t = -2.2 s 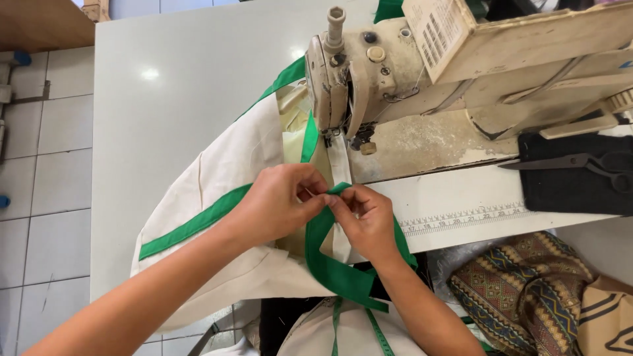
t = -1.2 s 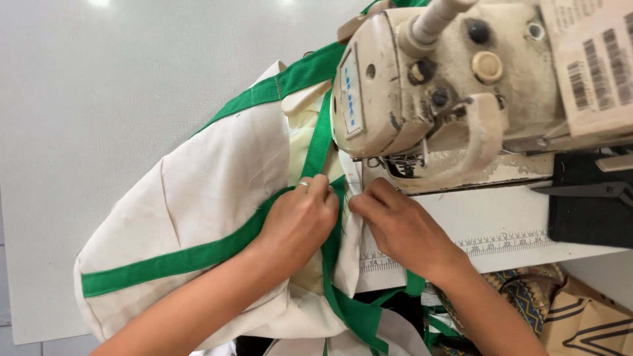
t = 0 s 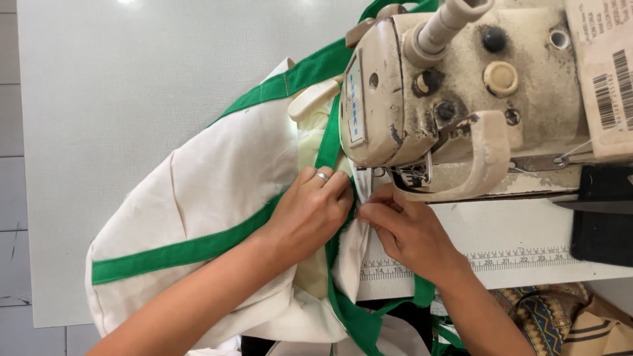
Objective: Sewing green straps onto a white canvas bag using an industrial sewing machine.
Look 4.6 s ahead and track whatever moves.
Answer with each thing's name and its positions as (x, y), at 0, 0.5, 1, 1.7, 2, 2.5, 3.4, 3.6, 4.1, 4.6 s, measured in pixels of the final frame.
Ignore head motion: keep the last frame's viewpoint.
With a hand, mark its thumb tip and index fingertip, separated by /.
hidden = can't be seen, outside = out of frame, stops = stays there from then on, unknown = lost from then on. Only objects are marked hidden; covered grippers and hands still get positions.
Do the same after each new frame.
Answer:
white canvas bag with green handles: (231, 206) (230, 208) (229, 209) (233, 214) (237, 211) (237, 213) (240, 200) (239, 195) (237, 194) (227, 199)
green fabric panel with narrow tie: (332, 272) (329, 271) (326, 272) (334, 272) (334, 270) (339, 270) (339, 261) (340, 254) (341, 247) (341, 239)
left hand: (340, 191)/(343, 194) (349, 198)/(358, 192) (340, 193)/(341, 195) (331, 199)/(342, 187) (329, 201)/(341, 197) (336, 197)/(340, 194) (351, 189)/(343, 179) (352, 179)/(343, 171) (347, 183)/(338, 172) (343, 181)/(337, 176)
right hand: (370, 211)/(360, 216) (382, 206)/(368, 209) (356, 218)/(347, 200) (360, 228)/(349, 202) (360, 227)/(349, 206) (370, 217)/(358, 181) (363, 197)/(382, 138) (356, 184)/(371, 125) (355, 168)/(372, 136) (359, 177)/(374, 128)

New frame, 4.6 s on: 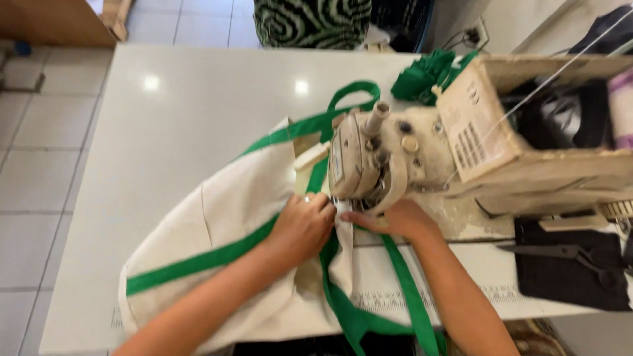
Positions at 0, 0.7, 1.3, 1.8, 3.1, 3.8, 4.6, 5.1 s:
white canvas bag with green handles: (242, 232) (223, 241) (219, 243) (222, 245) (222, 247) (218, 252) (219, 250) (224, 247)
green fabric panel with narrow tie: (330, 272) (308, 271) (315, 271) (335, 266) (325, 280) (324, 289) (329, 290) (283, 273)
left hand: (332, 224)/(328, 220) (272, 290)/(287, 272) (320, 311)/(290, 306) (308, 312)/(303, 313) (317, 290)/(309, 299) (316, 296)/(311, 304) (325, 307)/(316, 303) (298, 297)/(304, 277)
right hand: (344, 218)/(355, 186) (357, 321)/(342, 295) (352, 270)/(324, 263) (343, 262)/(344, 269) (329, 288)/(340, 282) (328, 289)/(337, 283) (335, 287)/(338, 282) (330, 284)/(329, 284)

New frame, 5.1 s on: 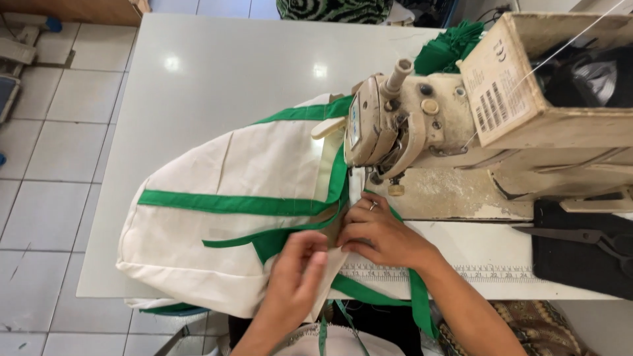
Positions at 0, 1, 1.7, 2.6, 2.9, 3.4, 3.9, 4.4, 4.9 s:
white canvas bag with green handles: (242, 206) (242, 208) (256, 209) (270, 215) (267, 214) (260, 210) stops
green fabric panel with narrow tie: (297, 232) (301, 242) (338, 213) (351, 231) (347, 220) (341, 220) (341, 223) (339, 223) (336, 230)
left hand: (311, 254)/(317, 237) (319, 278)/(322, 279) (316, 243)/(319, 239) (349, 249)/(354, 236) (350, 265)/(349, 244) (342, 276)/(347, 256) (338, 290)/(345, 266) (335, 293)/(344, 270) (366, 315)/(342, 292)
right hand: (341, 247)/(341, 247) (347, 254)/(335, 245) (348, 284)/(350, 286) (371, 278)/(369, 289) (369, 280)/(365, 286) (355, 279)/(349, 281) (351, 283)/(345, 247) (359, 272)/(347, 241) (358, 239)/(355, 240)

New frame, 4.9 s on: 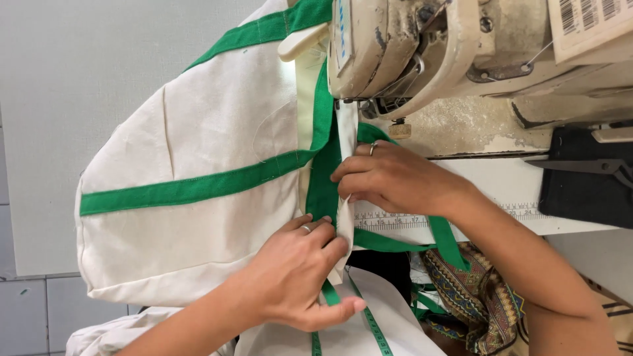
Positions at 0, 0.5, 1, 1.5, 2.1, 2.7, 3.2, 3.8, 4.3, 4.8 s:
white canvas bag with green handles: (220, 168) (225, 174) (227, 173) (224, 169) (229, 170) (228, 172) (245, 185) (238, 175) (232, 167) (228, 162)
green fabric panel with narrow tie: (322, 188) (324, 188) (323, 191) (318, 194) (325, 185) (328, 201) (342, 183) (337, 198) (333, 187) (329, 181)
left hand: (362, 295)/(333, 261) (338, 238)/(342, 224) (346, 239)/(336, 242) (323, 254)/(329, 217) (326, 256)/(333, 221) (330, 191)/(350, 152) (350, 192)/(350, 159) (352, 176)/(347, 152) (348, 184)/(349, 136) (342, 176)/(343, 119)
right hand: (349, 195)/(346, 196) (349, 197)/(346, 195) (352, 196)/(351, 195) (331, 193)/(333, 176) (353, 220)/(334, 207) (349, 259)/(336, 212) (366, 246)/(346, 211) (386, 228)/(348, 200) (348, 173)/(358, 115) (354, 168)/(370, 122)

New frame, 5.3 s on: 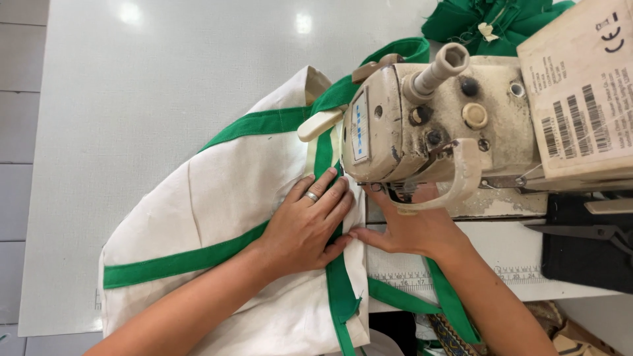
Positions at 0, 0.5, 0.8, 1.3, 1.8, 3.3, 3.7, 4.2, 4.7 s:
white canvas bag with green handles: (239, 222) (240, 217) (243, 215) (245, 207) (241, 208) (244, 209) (238, 205) (238, 199) (243, 188)
green fabric panel with narrow tie: (336, 247) (338, 246) (342, 249) (343, 240) (340, 238) (342, 233) (338, 234) (338, 229) (339, 208)
left hand: (352, 237)/(353, 192) (352, 230)/(352, 190) (358, 230)/(351, 200) (357, 222)/(353, 190) (360, 227)/(355, 210) (347, 235)/(352, 213) (341, 234)/(350, 215) (340, 231)/(350, 212) (343, 216)/(349, 194)
right hand: (356, 233)/(370, 188) (349, 225)/(370, 181) (362, 230)/(368, 188) (358, 216)/(368, 171) (356, 243)/(357, 194) (354, 260)/(359, 194) (355, 265)/(362, 194) (361, 260)/(368, 196) (359, 240)/(376, 183)

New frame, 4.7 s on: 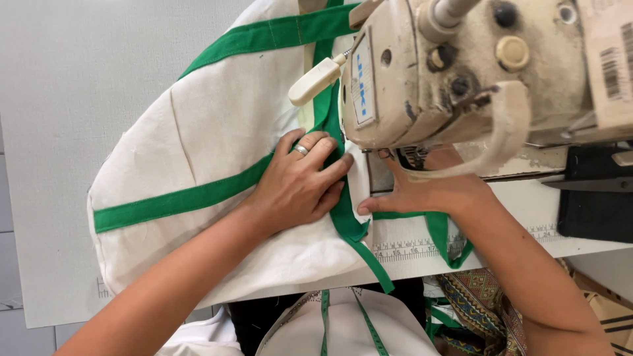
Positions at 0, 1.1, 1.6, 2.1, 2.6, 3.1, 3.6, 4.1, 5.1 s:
white canvas bag with green handles: (232, 158) (226, 200) (225, 193) (216, 193) (214, 201) (218, 201) (215, 196) (211, 197) (219, 196)
green fabric panel with narrow tie: (338, 173) (340, 198) (343, 209) (337, 201) (336, 208) (338, 211) (328, 207) (328, 208) (334, 210)
left hand: (343, 181)/(348, 157) (344, 311)/(339, 310) (344, 248)/(340, 251) (341, 273)/(326, 271) (359, 271)/(344, 276) (356, 268)/(348, 272) (340, 263)/(330, 272) (347, 266)/(333, 272) (342, 259)/(334, 272)
right hand: (361, 205)/(376, 143) (368, 269)/(352, 254) (356, 258)/(351, 259) (360, 257)/(353, 243) (365, 241)/(369, 238) (365, 244)/(365, 239) (337, 233)/(351, 223) (347, 241)/(359, 237) (358, 266)/(341, 252)

